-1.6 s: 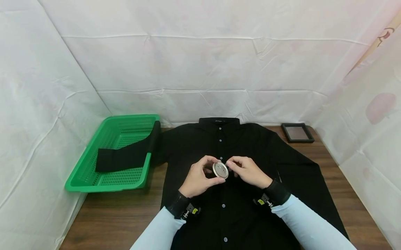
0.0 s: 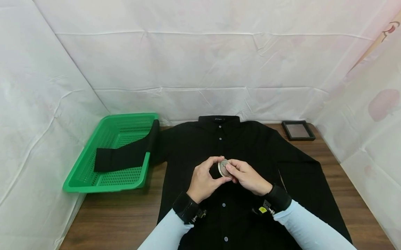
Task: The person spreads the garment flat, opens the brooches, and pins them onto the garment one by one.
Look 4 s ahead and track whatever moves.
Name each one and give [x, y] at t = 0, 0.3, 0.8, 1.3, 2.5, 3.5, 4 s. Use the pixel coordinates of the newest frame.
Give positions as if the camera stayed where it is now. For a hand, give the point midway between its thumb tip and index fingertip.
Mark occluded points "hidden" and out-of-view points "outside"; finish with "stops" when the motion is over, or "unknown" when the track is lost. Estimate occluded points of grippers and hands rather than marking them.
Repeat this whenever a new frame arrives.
round cream badge brooch: [225, 168] [225, 169] [229, 168] [233, 166] [237, 167] [236, 155] [233, 135]
left hand: [227, 170] [227, 170] [231, 168] [229, 169] [245, 165] [240, 157] [237, 136]
right hand: [225, 171] [226, 171] [231, 170] [235, 166] [236, 166] [243, 158] [245, 143]

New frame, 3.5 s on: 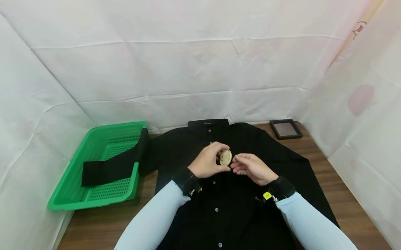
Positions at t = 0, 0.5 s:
round cream badge brooch: [225, 158] [222, 138]
left hand: [229, 159] [225, 139]
right hand: [232, 160] [235, 145]

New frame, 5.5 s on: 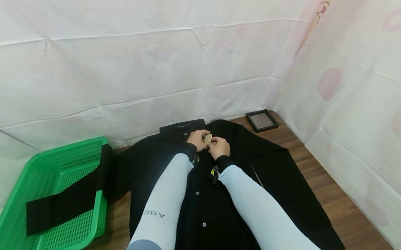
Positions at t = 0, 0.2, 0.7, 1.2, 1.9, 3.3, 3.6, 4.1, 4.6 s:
left hand: [208, 139] [209, 138] [208, 140] [207, 140] [207, 140] [207, 140] [207, 140] [206, 140] [196, 160]

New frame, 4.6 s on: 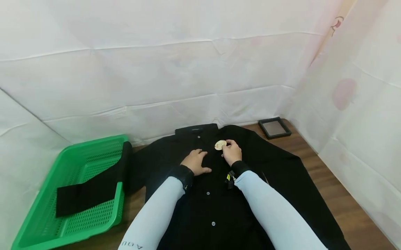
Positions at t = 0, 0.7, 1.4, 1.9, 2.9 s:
left hand: [208, 161] [209, 169] [208, 169] [188, 162] [180, 166]
right hand: [225, 143] [224, 148] [222, 146] [227, 153] [233, 156]

